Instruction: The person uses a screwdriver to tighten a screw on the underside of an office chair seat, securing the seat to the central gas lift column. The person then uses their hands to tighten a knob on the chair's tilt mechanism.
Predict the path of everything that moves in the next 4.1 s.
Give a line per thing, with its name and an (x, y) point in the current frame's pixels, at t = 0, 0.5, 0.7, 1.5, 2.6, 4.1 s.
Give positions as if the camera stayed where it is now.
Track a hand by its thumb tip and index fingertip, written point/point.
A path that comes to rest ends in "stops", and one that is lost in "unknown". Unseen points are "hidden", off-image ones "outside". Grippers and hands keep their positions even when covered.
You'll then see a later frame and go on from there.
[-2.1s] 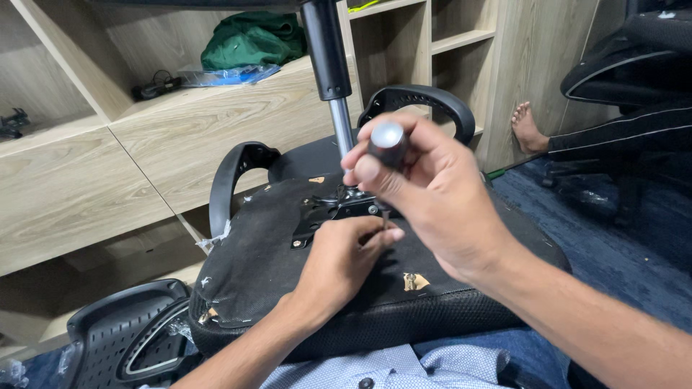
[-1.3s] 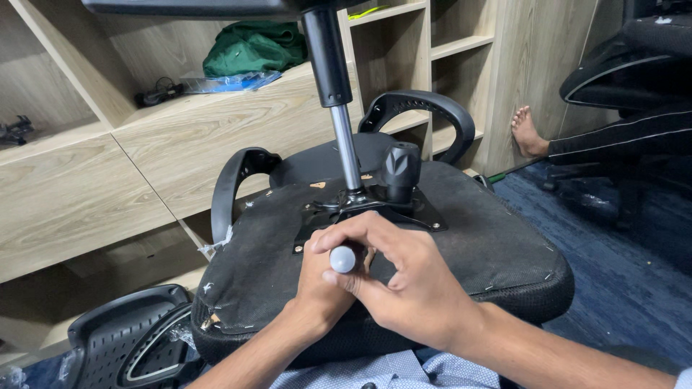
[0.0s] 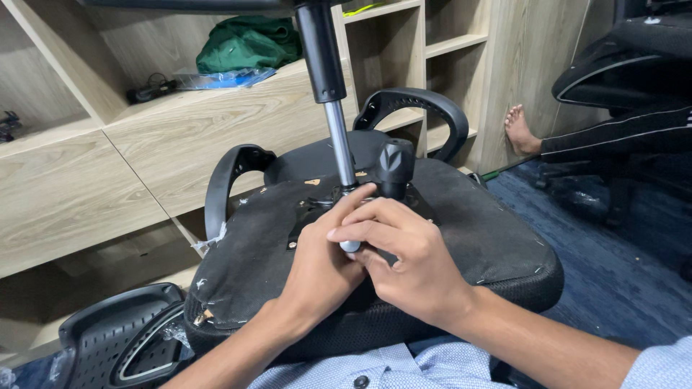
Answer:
screwdriver with black handle and silver cap: (350, 245) (356, 224) (359, 230) (357, 232) (359, 234) (348, 223)
left hand: (367, 249)/(369, 185) (359, 243)/(368, 195) (356, 251)/(365, 185) (357, 243)/(360, 188) (366, 246)/(362, 185) (359, 243)/(354, 178)
right hand: (358, 253)/(337, 231) (338, 251)/(334, 225) (343, 243)/(352, 218) (345, 244)/(347, 219) (342, 244)/(349, 222) (344, 239)/(347, 203)

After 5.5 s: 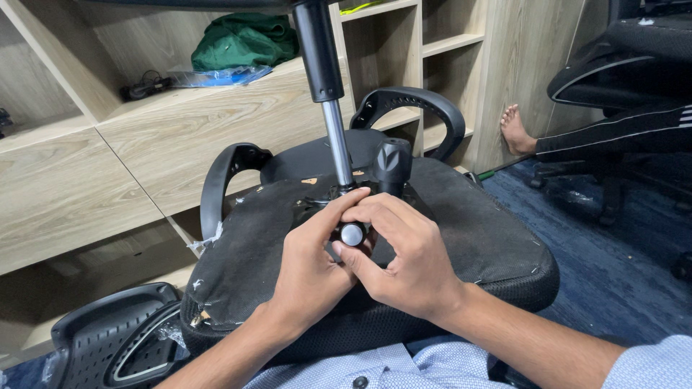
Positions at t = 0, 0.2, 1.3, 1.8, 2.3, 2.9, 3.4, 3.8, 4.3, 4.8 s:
screwdriver with black handle and silver cap: (351, 234) (350, 238) (347, 247) stops
left hand: (367, 247)/(364, 189) (367, 245)/(364, 193) (364, 254)/(372, 208) stops
right hand: (338, 249)/(347, 219) (339, 253)/(346, 224) (339, 259)/(343, 232) stops

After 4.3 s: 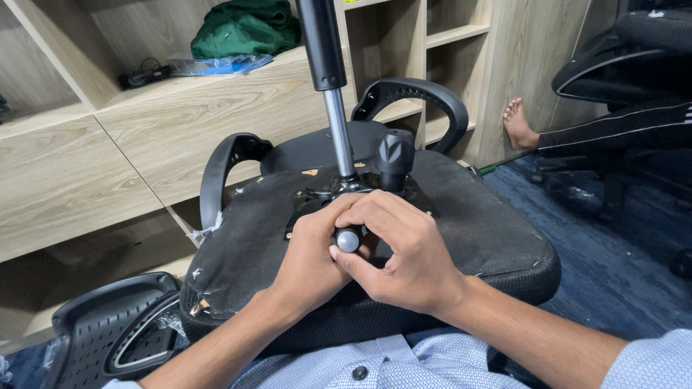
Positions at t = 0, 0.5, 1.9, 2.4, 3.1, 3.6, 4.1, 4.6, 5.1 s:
screwdriver with black handle and silver cap: (348, 240) (348, 240) (347, 240) (348, 240) (347, 245) (346, 237) (357, 214) (357, 204) (357, 216)
left hand: (366, 247)/(377, 205) (364, 247)/(375, 205) (366, 246)/(376, 207) (365, 247)/(375, 205) (363, 249)/(377, 215) (364, 242)/(371, 197) (359, 233)/(360, 203) (357, 231)/(360, 223) (360, 237)/(359, 222)
right hand: (340, 251)/(345, 226) (339, 252)/(345, 224) (339, 252)/(345, 225) (339, 251)/(345, 226) (337, 254)/(343, 230) (338, 248)/(335, 224) (350, 224)/(348, 203) (342, 228)/(347, 209) (351, 223)/(349, 206)

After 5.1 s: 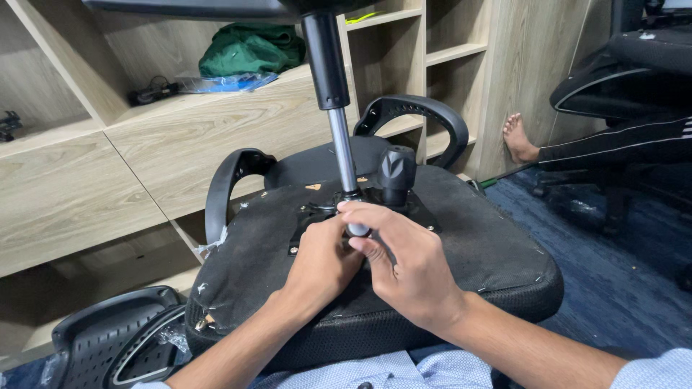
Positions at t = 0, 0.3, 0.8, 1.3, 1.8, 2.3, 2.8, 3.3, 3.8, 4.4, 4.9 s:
screwdriver with black handle and silver cap: (358, 229) (358, 222) (356, 217) (355, 230) (351, 227) (349, 229) (346, 234) (344, 237) (344, 239) stops
left hand: (361, 249)/(360, 234) (369, 242)/(371, 225) (370, 237)/(366, 218) (367, 243)/(370, 221) (367, 239)/(367, 219) (367, 240)/(363, 229) (365, 240)/(365, 233) (366, 237)/(371, 225) (366, 239)/(371, 226) (366, 241)/(367, 233) (368, 243)/(365, 239)
right hand: (353, 236)/(350, 219) (346, 241)/(354, 228) (360, 235)/(353, 225) (345, 244)/(353, 223) (346, 243)/(355, 237) (342, 245)/(350, 225) (337, 250)/(348, 232) (334, 252)/(345, 236) (334, 252)/(344, 238) stops

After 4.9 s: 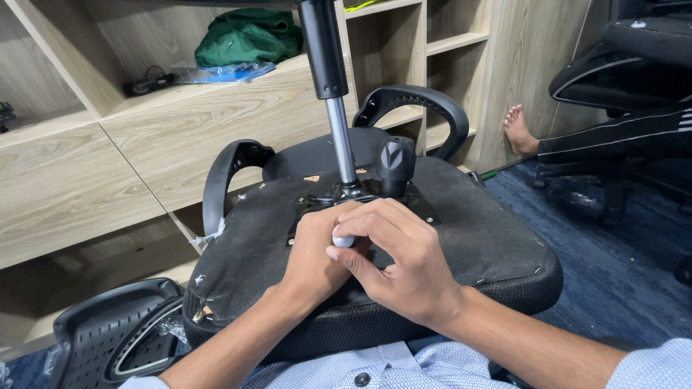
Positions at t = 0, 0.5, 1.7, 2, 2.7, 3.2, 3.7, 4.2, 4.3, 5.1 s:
screwdriver with black handle and silver cap: (343, 238) (343, 238) (345, 245) (343, 248) (350, 220) (352, 228) (347, 232) (358, 216) (357, 218) (361, 214)
left hand: (368, 237)/(366, 234) (368, 238)/(365, 235) (371, 245)/(366, 238) (369, 239)/(364, 234) (370, 233)/(375, 213) (365, 236)/(369, 217) (366, 233)/(369, 219) (369, 236)/(371, 217) stops
right hand: (331, 251)/(341, 236) (332, 251)/(341, 236) (334, 256)/(344, 242) (329, 260)/(335, 241) (332, 248)/(330, 223) (341, 238)/(348, 219) (339, 243)/(342, 223) (341, 236)/(347, 220) (341, 237)/(347, 222) (347, 232)/(354, 222)

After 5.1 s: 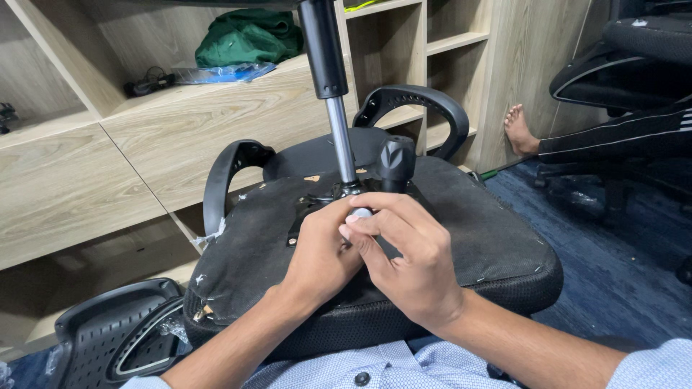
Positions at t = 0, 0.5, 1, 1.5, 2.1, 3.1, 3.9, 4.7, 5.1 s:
screwdriver with black handle and silver cap: (361, 214) (362, 223) (363, 226) (357, 213) (357, 218) (354, 226) (353, 233) (349, 230) (349, 227)
left hand: (371, 233)/(370, 212) (369, 232)/(369, 213) (369, 236)/(377, 206) (368, 232)/(371, 209) (370, 231)/(366, 220) (367, 232)/(368, 224) (370, 235)/(369, 230) (366, 230)/(370, 216) (369, 229)/(372, 208)
right hand: (347, 231)/(354, 222) (349, 227)/(356, 216) (348, 231)/(354, 220) (344, 234)/(350, 222) (345, 231)/(352, 206) (342, 236)/(350, 221) (341, 240)/(351, 226) (337, 241)/(344, 217) (340, 239)/(342, 216)

